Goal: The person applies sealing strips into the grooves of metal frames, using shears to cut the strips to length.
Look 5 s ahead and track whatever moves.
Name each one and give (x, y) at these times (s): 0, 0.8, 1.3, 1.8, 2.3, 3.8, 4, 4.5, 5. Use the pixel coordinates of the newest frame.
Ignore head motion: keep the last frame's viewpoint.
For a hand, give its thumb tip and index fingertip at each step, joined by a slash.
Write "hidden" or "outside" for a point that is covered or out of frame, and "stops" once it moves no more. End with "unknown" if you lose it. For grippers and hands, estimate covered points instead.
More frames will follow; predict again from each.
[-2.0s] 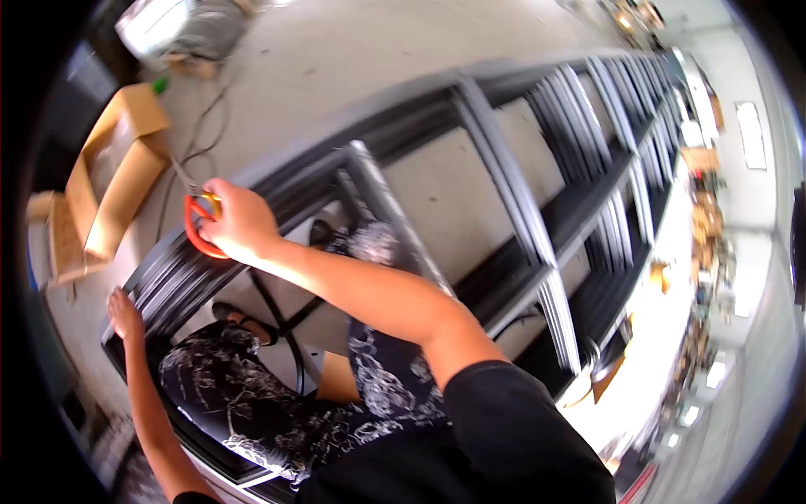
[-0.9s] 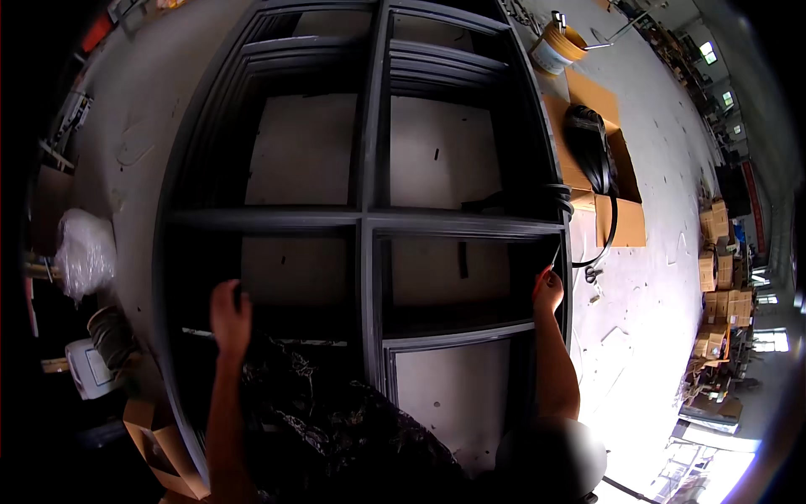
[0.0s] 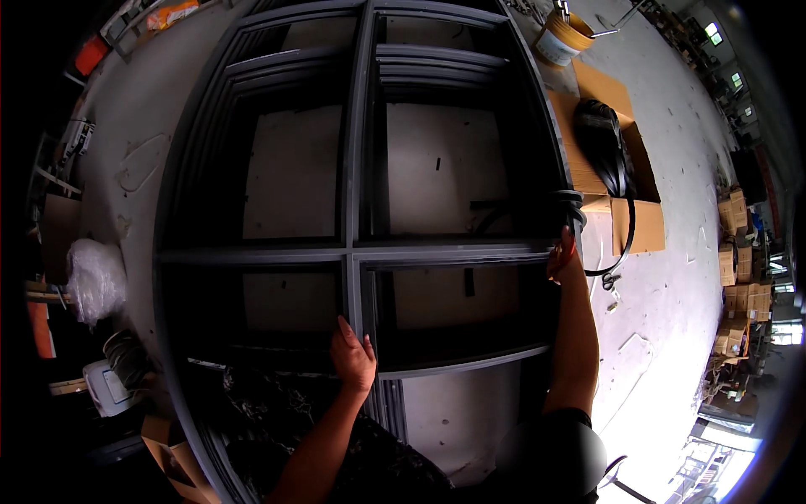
orange-handled shears: (564, 249) (526, 315) (332, 446) (286, 444) (228, 463) (177, 352) (183, 352) (203, 281) (191, 276)
long black sealing strip from coil: (567, 208) (564, 230) (288, 369) (235, 358) outside (234, 478) (234, 477) (222, 432) (195, 398)
left hand: (363, 336)/(340, 317) (352, 347)/(320, 327) (150, 371)/(138, 358) unknown
right hand: (566, 225)/(554, 241) (505, 330)/(534, 304) (337, 467)/(339, 448) (278, 447)/(273, 440) (240, 475)/(216, 457) (182, 351)/(166, 352) (187, 351)/(171, 350) (214, 296)/(201, 280) (192, 283)/(189, 269)

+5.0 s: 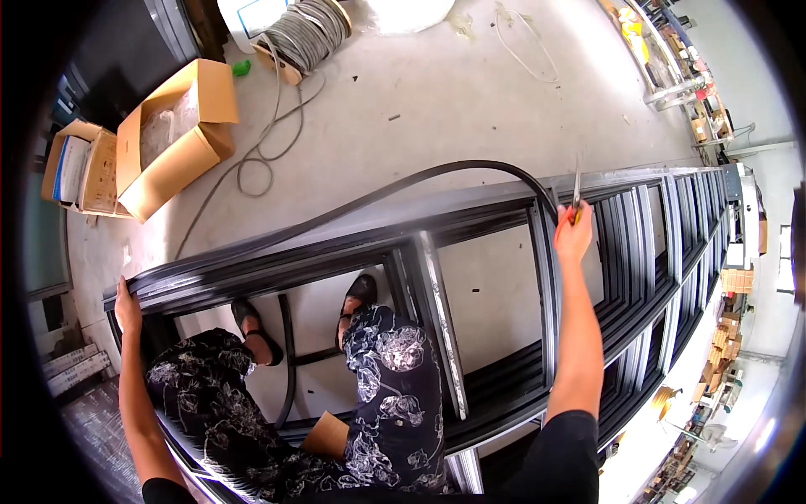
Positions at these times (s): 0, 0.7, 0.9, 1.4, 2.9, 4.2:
orange-handled shears: (574, 205) (565, 177) (573, 181) (565, 179) outside (406, 498)
long black sealing strip from coil: (378, 194) (372, 214) (377, 215) (373, 216) (411, 475) (455, 440)
left hand: (132, 294)/(121, 272) (131, 293)/(120, 274) (134, 295)/(123, 274) (131, 293)/(120, 272) outside/(408, 502) (382, 485)/(383, 474)
right hand: (566, 205)/(580, 203) (560, 185)/(570, 179) (564, 188)/(574, 182) (560, 185)/(570, 179) outside (381, 503)/(390, 482)

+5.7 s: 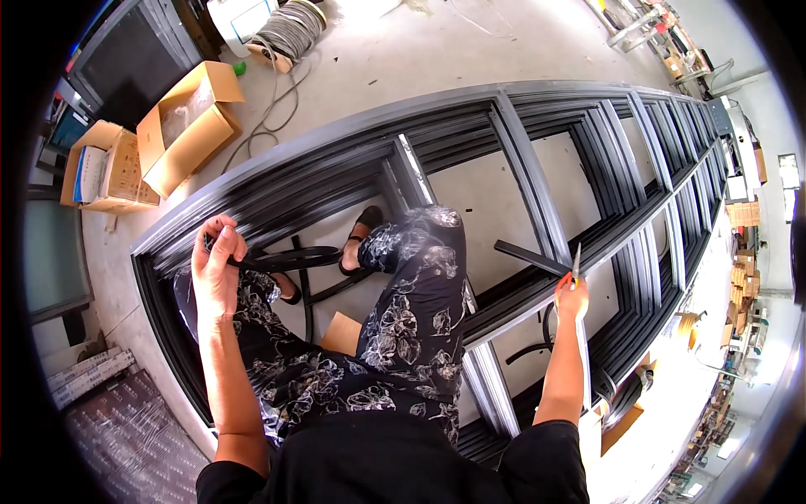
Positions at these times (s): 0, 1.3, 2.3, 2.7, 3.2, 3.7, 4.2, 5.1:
orange-handled shears: (576, 273) (560, 279) hidden hidden hidden hidden (579, 301) (579, 301)
cut length of black sealing strip: (292, 258) (289, 264) (143, 242) (180, 415) (263, 445) (231, 446) (255, 484) (332, 464)
black sealing strip with white marks: (334, 290) (334, 290) (334, 290) (334, 290) (334, 290) (334, 290) (331, 299) (237, 384)
left hand: (226, 228)/(231, 223) (232, 242)/(236, 236) (151, 327)/(141, 294) (189, 404)/(186, 400) (261, 439)/(274, 443) (250, 436)/(261, 446) (267, 463)/(285, 462) (309, 487)/(317, 493)
right hand: (568, 283)/(575, 281) (565, 279)/(580, 275) (151, 270)/(154, 271) (133, 366)/(133, 349) (356, 248)/(359, 245) (348, 309)/(352, 313) (339, 307)/(341, 308) (288, 376)/(292, 375)

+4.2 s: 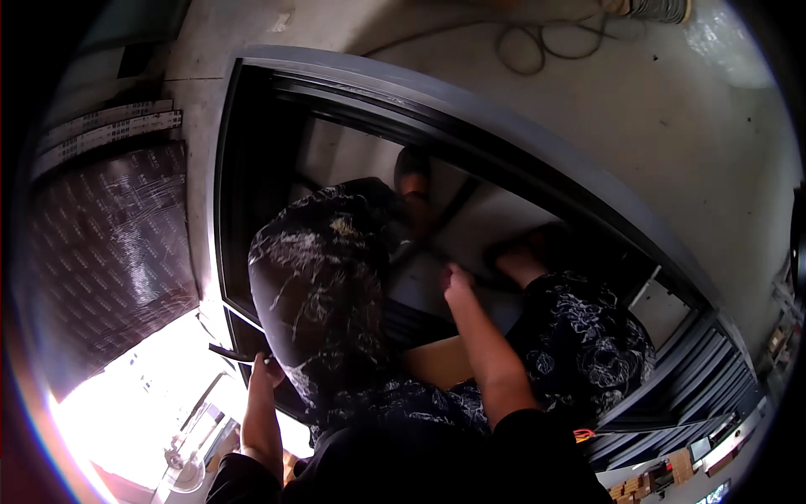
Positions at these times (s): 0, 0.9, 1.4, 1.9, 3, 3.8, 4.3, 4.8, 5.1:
orange-handled shears: (583, 435) (583, 435) (583, 435) (583, 435) outside outside outside outside outside
cut length of black sealing strip: (237, 357) (318, 368) hidden hidden hidden hidden hidden hidden hidden
black sealing strip with white marks: (453, 267) outside outside hidden outside outside outside outside outside
left hand: (261, 343)/(279, 348) (282, 375)/(284, 381) (424, 346)/(443, 319) unknown
right hand: (447, 260)/(448, 262) (408, 461)/(414, 465) (376, 499)/(389, 496) (606, 421)/(619, 413) outside/(487, 478) (442, 500)/(458, 472) outside/(496, 492) outside outside/(489, 492)

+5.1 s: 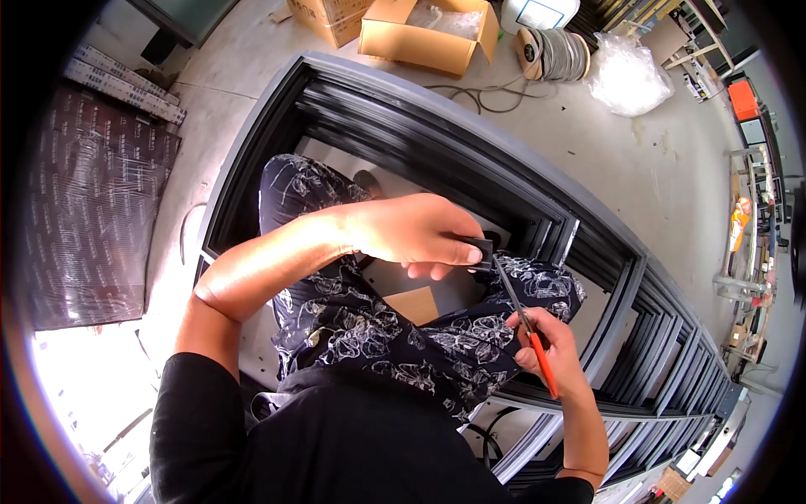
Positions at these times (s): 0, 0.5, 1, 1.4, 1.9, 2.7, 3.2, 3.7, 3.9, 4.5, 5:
orange-handled shears: (529, 330) (535, 340) (545, 324) (527, 312) (521, 306) (527, 313) (541, 315) (526, 288) (545, 315) (513, 335) (507, 316)
black sealing strip with white marks: (477, 251) (462, 288) (466, 251) (480, 222) (472, 223) (471, 235) (474, 245) (476, 313) (468, 290) (461, 255) (472, 232)
left hand: (479, 259)/(465, 269) (462, 296)/(449, 296) (466, 259)/(459, 268) (485, 235)/(487, 234) (483, 235)/(483, 221) (477, 244)/(482, 254) (479, 255)/(474, 269) (477, 316)/(458, 331) (462, 298)/(445, 314) (462, 263)/(438, 276) (477, 243)/(470, 253)
right hand: (514, 357)/(515, 325) (525, 378)/(533, 336) (521, 352)/(535, 322) (493, 340)/(525, 300) (486, 337)/(515, 297) (494, 342)/(523, 307) (539, 331)/(516, 316) (486, 327)/(494, 295) (509, 347)/(514, 322) (496, 362)/(496, 329) (478, 340)/(493, 309)

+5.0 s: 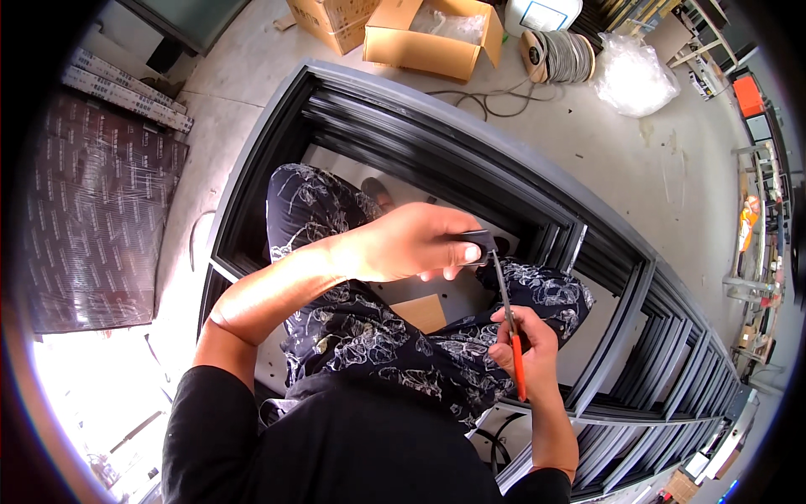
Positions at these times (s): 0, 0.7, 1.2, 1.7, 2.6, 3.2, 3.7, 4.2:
orange-handled shears: (511, 328) (509, 327) (551, 314) (559, 269) (502, 242) (486, 210) (478, 344) (474, 332)
black sealing strip with white marks: (477, 244) (479, 250) (487, 250) (503, 278) (496, 162) (442, 198) (422, 165) (421, 164)
left hand: (482, 257)/(475, 265) (487, 256)/(487, 274) (496, 257)/(492, 280) (508, 284)/(498, 300) (492, 72)/(478, 72) (458, 282)/(464, 283) (452, 238)/(457, 238) (455, 241)/(460, 242)
right hand: (482, 351)/(498, 320) (470, 349)/(509, 312) (521, 316)/(527, 307) (516, 291)/(535, 256) (473, 239)/(486, 225) (473, 210)/(479, 205) (457, 355)/(465, 346) (456, 341)/(458, 334)

